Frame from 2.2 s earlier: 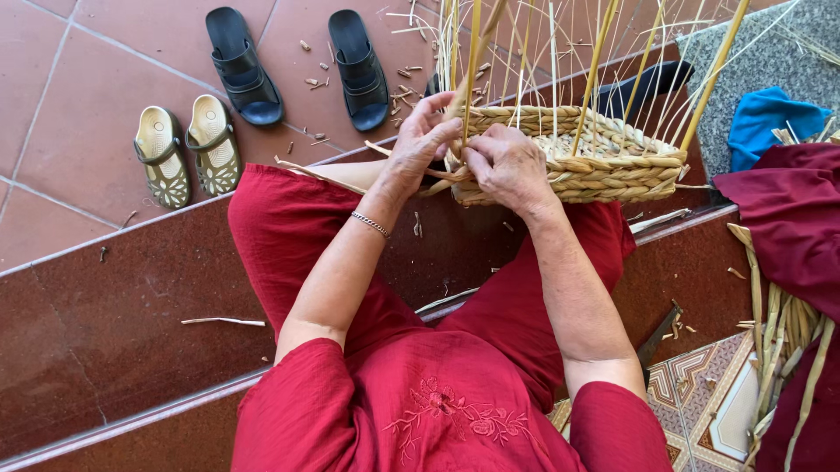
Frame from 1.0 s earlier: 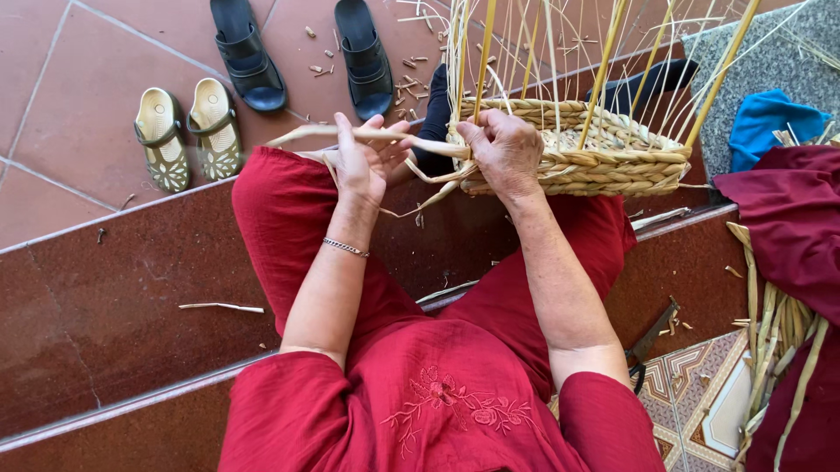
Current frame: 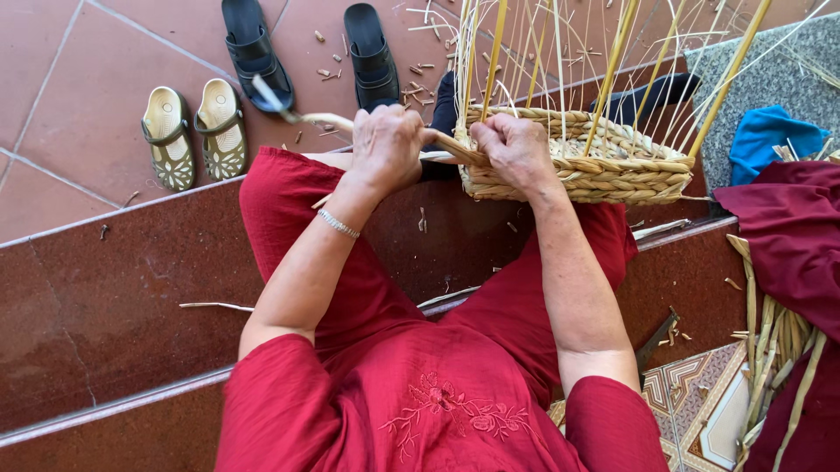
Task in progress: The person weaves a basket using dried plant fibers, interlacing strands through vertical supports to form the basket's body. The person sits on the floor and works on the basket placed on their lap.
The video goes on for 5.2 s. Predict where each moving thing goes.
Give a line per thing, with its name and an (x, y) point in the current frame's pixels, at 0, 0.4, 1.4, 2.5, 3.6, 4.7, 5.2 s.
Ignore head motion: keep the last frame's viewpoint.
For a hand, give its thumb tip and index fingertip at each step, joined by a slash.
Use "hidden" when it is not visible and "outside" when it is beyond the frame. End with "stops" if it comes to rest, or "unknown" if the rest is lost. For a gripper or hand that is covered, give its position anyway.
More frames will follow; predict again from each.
woven rectangular basket with upright stakes: (575, 153) (583, 155) (559, 165) (549, 169) stops
left hand: (433, 136)/(417, 138) (412, 126)/(405, 102) (471, 188)/(452, 144) (631, 190)/(633, 184) (566, 209)/(574, 194) (592, 190)/(609, 186) (599, 187)/(603, 200)
right hand: (471, 133)/(478, 136) (486, 137)/(488, 131) (653, 208)/(672, 186) (643, 204)/(646, 197) (633, 188)/(656, 176) (628, 198)/(626, 190) (626, 194)/(629, 189)

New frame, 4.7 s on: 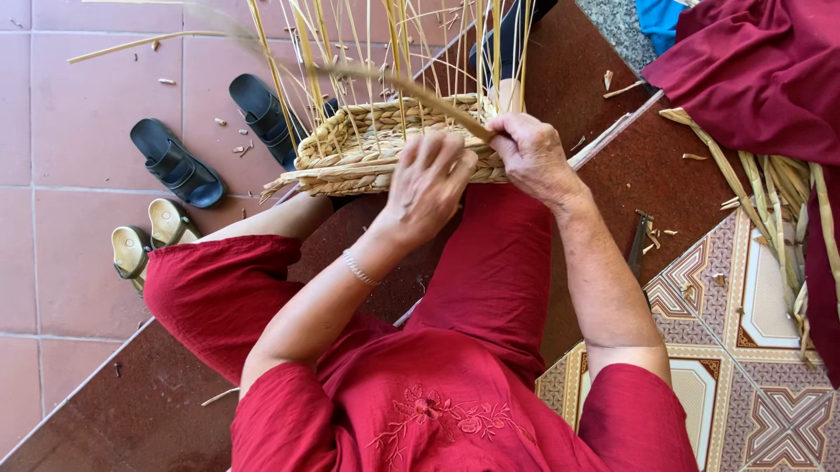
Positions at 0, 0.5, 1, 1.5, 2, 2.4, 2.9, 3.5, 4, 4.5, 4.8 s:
long dried plant fiber strand: (724, 165) (724, 165) (724, 165) (724, 165) (724, 165) (724, 165) (724, 165) (724, 165) (749, 178) (572, 201) (493, 195)
left hand: (449, 149)/(457, 139) (452, 143)/(467, 151) (399, 164)/(410, 148) (436, 187)/(434, 179) (438, 150)/(438, 139) (410, 119)/(423, 136) (400, 163)/(392, 144) (361, 158)/(340, 163) (347, 175)/(328, 177) (451, 206)/(452, 191) (434, 179)/(439, 156)
right hand: (492, 136)/(485, 130) (487, 135)/(484, 129) (478, 130)/(481, 123) (472, 139)/(462, 133) (467, 146)/(464, 136) (468, 139)/(464, 128) (454, 151)/(458, 146) (501, 130)/(504, 126) (703, 178)/(711, 162) (575, 223)/(583, 216) (482, 271)/(486, 269)

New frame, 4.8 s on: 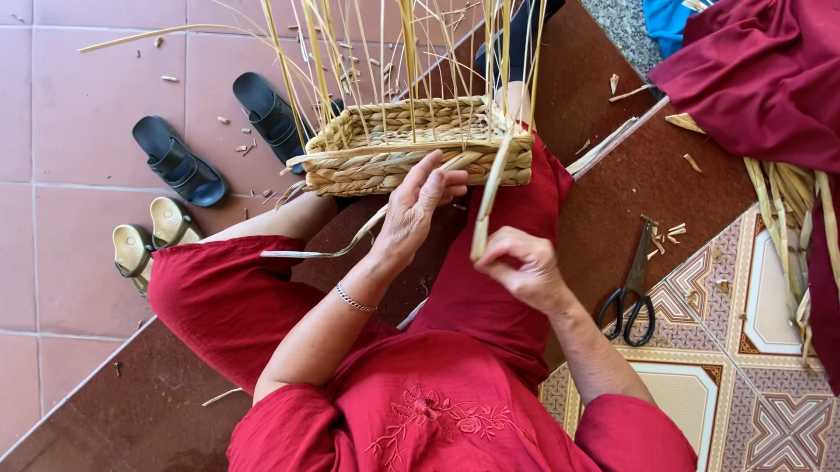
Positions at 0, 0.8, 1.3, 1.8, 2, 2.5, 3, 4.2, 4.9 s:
long dried plant fiber strand: (492, 190) (127, 137) (311, 174) (315, 174) (314, 172) (291, 175) (294, 186) (325, 241) (221, 178)
left hand: (435, 174)/(440, 152) (217, 134)/(205, 109) (427, 136)/(419, 130) (458, 147)/(449, 138) (463, 146)/(453, 140) (420, 197)/(414, 173) (399, 147)/(406, 130) (394, 174)/(387, 166) (361, 161)/(365, 142)
right hand: (481, 267)/(485, 264) (475, 133)/(478, 113) (458, 140)/(457, 125) (469, 148)/(474, 143) (469, 151)/(473, 148) (460, 124)/(458, 111) (451, 146)/(449, 134) (442, 135)/(448, 141) (424, 152)/(421, 136)

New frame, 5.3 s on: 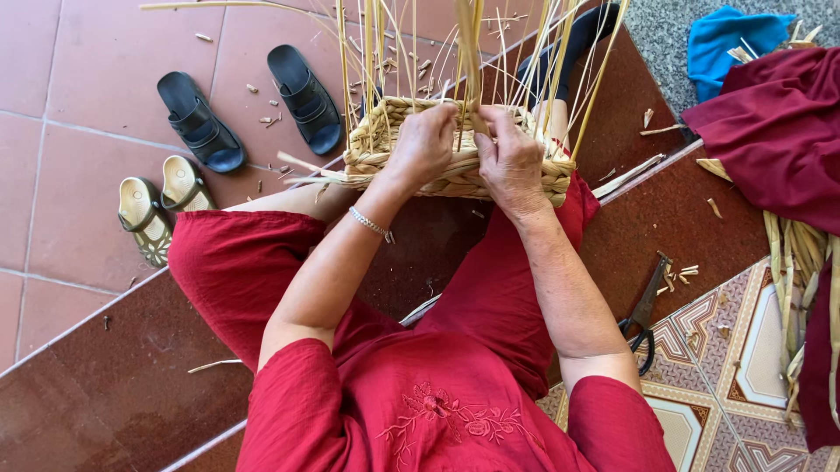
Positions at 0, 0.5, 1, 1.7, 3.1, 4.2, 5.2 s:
long dried plant fiber strand: (467, 59) (445, 60) (396, 95) (289, 146) (351, 227) (353, 206) (379, 69)
left hand: (453, 117)/(459, 98) (433, 126)/(429, 127) (388, 166)/(387, 173) (409, 206)/(393, 188) (428, 154)/(423, 158) (363, 188)/(359, 152) (434, 123)/(425, 118)
right hand: (473, 127)/(480, 117) (452, 129)/(468, 125) (456, 123)/(463, 122) (461, 158)/(444, 138) (457, 148)/(453, 136) (452, 129)/(460, 108) (447, 138)/(446, 129)

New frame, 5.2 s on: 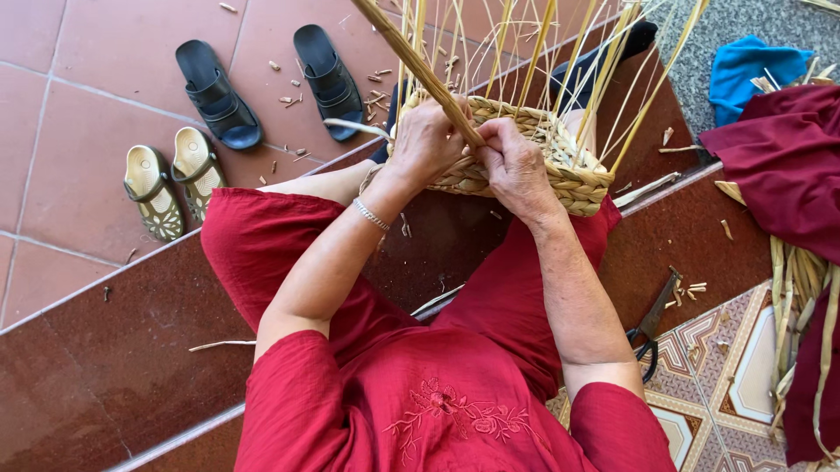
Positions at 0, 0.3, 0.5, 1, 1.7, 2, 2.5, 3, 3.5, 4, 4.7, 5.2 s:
woven rectangular basket with upright stakes: (503, 152) (500, 147) (501, 149) (503, 148) (506, 149) (502, 147) (505, 149) (504, 148) (507, 150) (506, 150) (523, 147) (518, 147)
long dried plant fiber strand: (420, 68) (346, 95) (351, 130) (339, 141) (342, 144) (342, 146) (347, 166) (383, 252) (399, 232) (397, 226) (420, 233) (405, 227)
left hand: (465, 127)/(456, 121) (448, 155)/(462, 158) (420, 160)/(413, 125) (412, 161)/(404, 138) (414, 145)/(417, 134) (433, 200)/(441, 186) (444, 127)/(433, 132) (444, 180)/(448, 148) (413, 135)/(391, 138) (406, 132)/(392, 145) (418, 149)/(411, 155) (418, 149)/(406, 147)
right hand: (479, 144)/(480, 134) (469, 142)/(467, 133) (464, 151)/(463, 147) (462, 133)/(470, 101) (451, 152)/(453, 142) (453, 157)/(452, 142) (458, 145)/(458, 130) (447, 149)/(444, 140) (445, 138)/(453, 143) (605, 175)/(618, 164) (490, 153)/(494, 135) (481, 153)/(491, 136)

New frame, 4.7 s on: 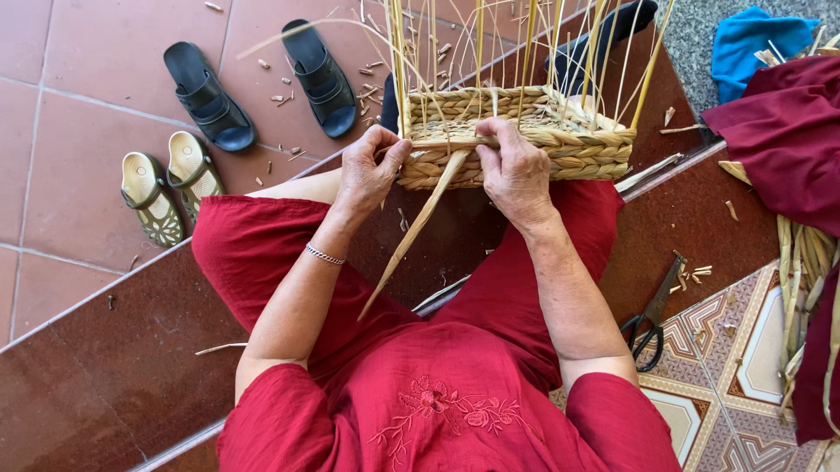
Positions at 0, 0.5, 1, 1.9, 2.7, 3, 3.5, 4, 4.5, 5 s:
long dried plant fiber strand: (413, 229) (398, 223) (396, 239) (363, 124) (389, 97) (398, 95) (319, 103) (347, 168) (325, 168) (310, 152)
left hand: (408, 143)/(401, 149) (407, 143)/(396, 142) (395, 149)/(388, 159) (408, 138)/(407, 118) (429, 128)/(425, 124) (430, 125)/(421, 124) (418, 156)/(405, 123) (391, 152)/(385, 156) (376, 178)/(380, 173) (387, 117)/(385, 99)
right hand: (481, 145)/(484, 125) (472, 145)/(482, 127) (450, 120)/(455, 126) (444, 140)/(437, 130) (448, 131)/(448, 124) (449, 130)/(449, 124) (427, 138)/(424, 130) (425, 120)/(435, 126) (410, 122)/(402, 113) (411, 120)/(418, 99)

